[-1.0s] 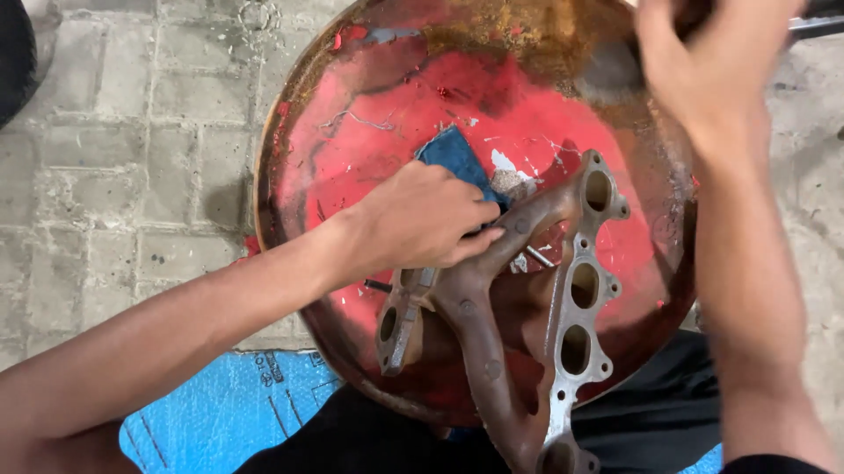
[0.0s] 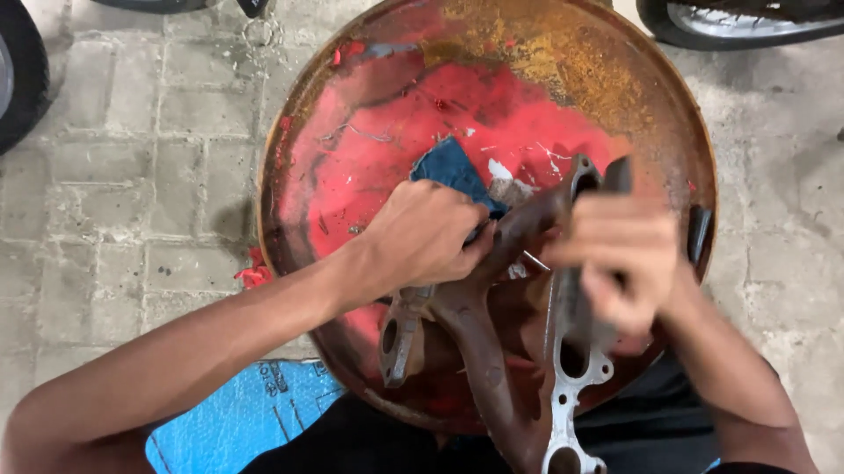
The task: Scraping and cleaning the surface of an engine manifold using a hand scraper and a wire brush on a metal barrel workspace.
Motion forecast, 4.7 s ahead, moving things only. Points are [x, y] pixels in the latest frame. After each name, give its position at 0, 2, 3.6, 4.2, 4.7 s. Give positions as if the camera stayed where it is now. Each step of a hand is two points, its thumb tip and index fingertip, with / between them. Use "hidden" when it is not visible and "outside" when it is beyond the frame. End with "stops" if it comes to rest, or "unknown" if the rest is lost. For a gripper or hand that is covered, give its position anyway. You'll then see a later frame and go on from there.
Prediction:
wooden-handled wire brush: [591, 253] hidden [629, 108] [616, 217] [597, 275]

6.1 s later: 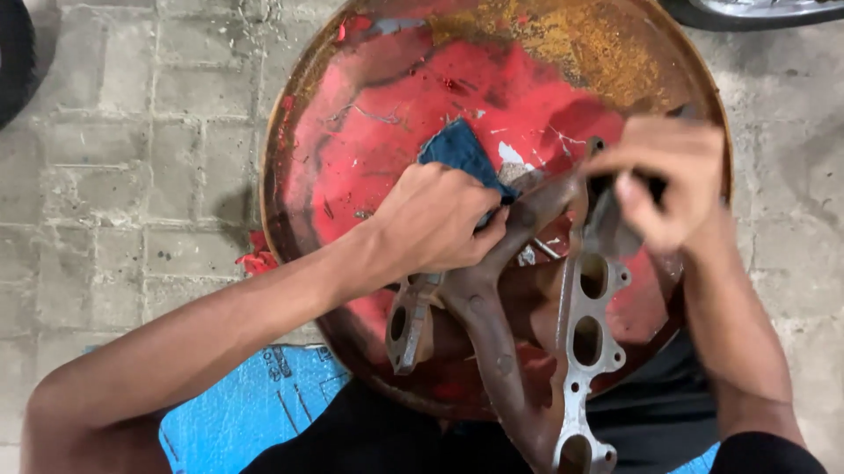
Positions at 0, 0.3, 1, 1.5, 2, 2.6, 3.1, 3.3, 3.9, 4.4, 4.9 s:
wooden-handled wire brush: [638, 191] [646, 186] [628, 225] [641, 185] [630, 212] hidden hidden hidden [624, 201] [644, 177] [641, 166]
right hand: [613, 183]/[581, 185] [624, 177]/[592, 180] [606, 222]/[576, 222] [624, 171]/[596, 184] [616, 203]/[583, 210] unknown

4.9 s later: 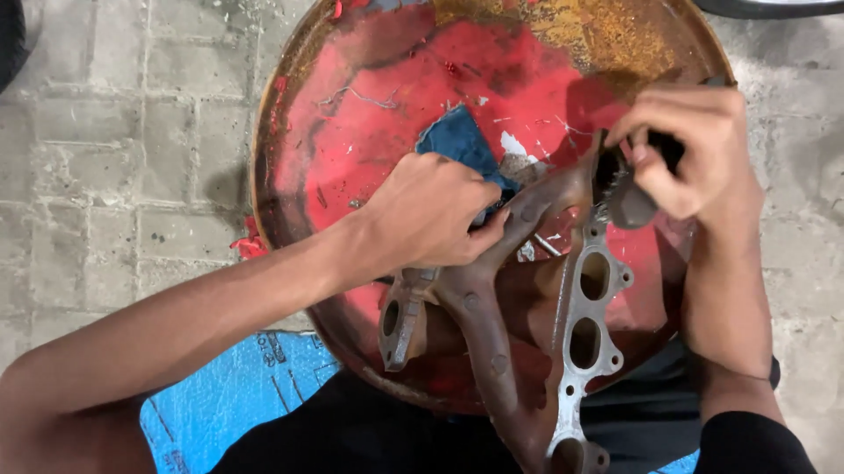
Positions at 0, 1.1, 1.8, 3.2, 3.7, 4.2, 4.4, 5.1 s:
wooden-handled wire brush: [653, 158] [623, 234] [631, 237] [650, 143] [657, 153] [666, 163] [669, 167] [638, 222]
right hand: [628, 150]/[609, 167] [601, 233]/[639, 241] [603, 241]/[621, 246] [637, 111]/[650, 135] unknown

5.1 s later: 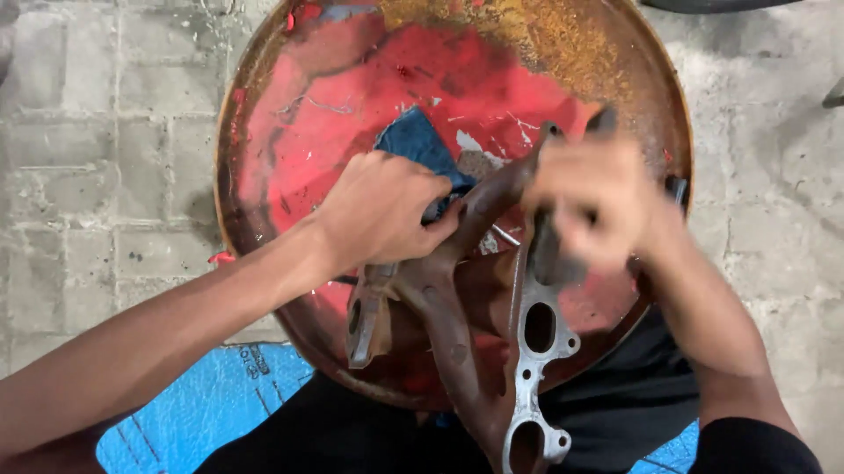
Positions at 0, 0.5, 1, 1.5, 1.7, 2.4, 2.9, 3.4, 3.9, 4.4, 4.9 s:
wooden-handled wire brush: [575, 204] [581, 141] [554, 269] [562, 279] [578, 202] [590, 171] [642, 94] [600, 116] [600, 119] [595, 126] [599, 126]
left hand: [456, 205]/[422, 208] [456, 207]/[424, 211] [456, 212]/[429, 206] [457, 209]/[429, 208] [458, 207]/[427, 208] [459, 203]/[427, 203] [456, 194]/[422, 206] [456, 198]/[420, 207] [448, 199]/[412, 214] [450, 198]/[416, 210] [436, 172]/[432, 158]
right hand: [561, 214]/[534, 216] [568, 153]/[549, 159] [535, 274]/[519, 277] [542, 300]/[555, 302] [558, 220]/[556, 227] [580, 185]/[587, 193] [648, 73]/[631, 85] [604, 72]/[591, 96] [600, 66]/[601, 98] [594, 72]/[600, 110] [601, 72]/[601, 108]

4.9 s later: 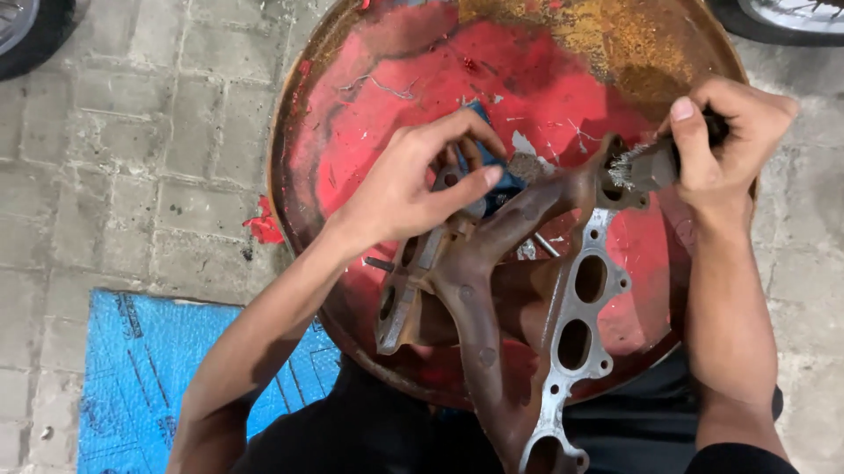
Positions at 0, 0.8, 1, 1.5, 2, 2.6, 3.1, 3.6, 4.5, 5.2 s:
rusty exhaust manifold: [501, 303] [513, 306] [512, 306] [511, 307] [513, 310] [518, 315] stops
wooden-handled wire brush: [666, 153] [673, 159] [669, 163] [676, 163] [670, 161] [679, 154] [673, 154] [676, 147] [595, 176] [547, 231]
blue cloth rag: [485, 161] [485, 161] [485, 161] [485, 161] [485, 161] [485, 161] [479, 194] [478, 160] [451, 136] [492, 152]
small wire end brush with metal shank: [542, 242] [542, 242] [542, 242] [542, 242] [542, 242] [542, 242] [542, 242] [503, 181] hidden [564, 127]
left hand: [498, 174]/[495, 160] [469, 268]/[510, 229] [433, 299]/[502, 212] [436, 293]/[444, 248] [437, 298]/[435, 250] [420, 149]/[429, 134] [476, 188]/[487, 166] [487, 137]/[476, 131] [462, 83]/[446, 92] [446, 103]/[440, 112]
right hand: [680, 98]/[670, 135] [699, 99]/[670, 126] [699, 104]/[668, 129] [709, 109]/[663, 130] [707, 109]/[662, 130] [728, 103]/[683, 127] [722, 106]/[682, 123] [724, 99]/[681, 121] [555, 106]/[554, 79] [538, 177]/[583, 186]

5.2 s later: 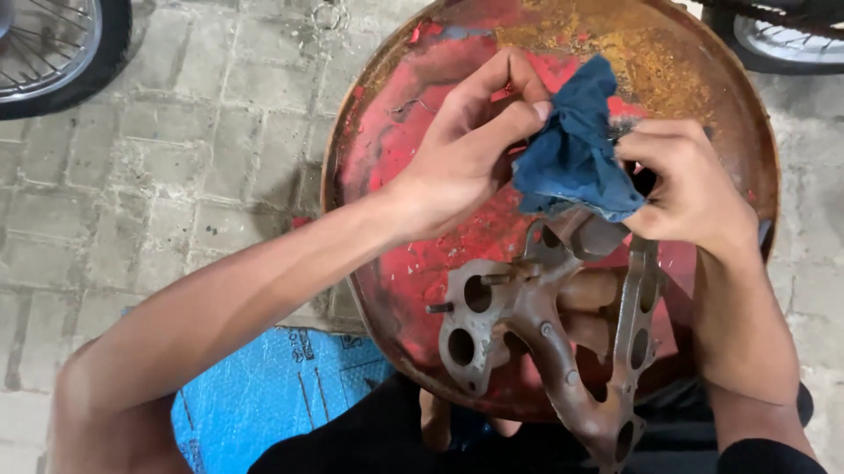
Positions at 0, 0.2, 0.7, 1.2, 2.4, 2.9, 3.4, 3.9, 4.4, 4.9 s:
wooden-handled wire brush: [607, 229] [608, 217] [613, 194] [611, 199] [610, 201] [612, 204] [612, 204] [610, 206] stops
blue cloth rag: [575, 147] [573, 135] [530, 93] [529, 169] [511, 111] [543, 120] [544, 148] [542, 154] [514, 171] [516, 172]
small wire end brush with metal shank: [624, 132] [637, 127] [636, 92] [632, 101] [617, 121] [612, 123] [611, 125] [612, 125] [608, 131] [603, 135]
left hand: [546, 101]/[540, 109] [556, 77]/[545, 76] [554, 91]/[554, 45] [565, 102]/[585, 84] [510, 80]/[499, 79] [557, 113]/[556, 126] [562, 120]/[566, 129] [563, 122]/[573, 129] [563, 134]/[562, 151] [568, 136]/[566, 152]
right hand: [597, 178]/[640, 186] [608, 152]/[627, 173] [612, 143]/[593, 133] [604, 147]/[587, 103] [596, 147]/[593, 140] [596, 150]/[605, 154] [595, 148]/[629, 173] [595, 151]/[591, 142] [592, 153]/[631, 177] [587, 156]/[614, 165]

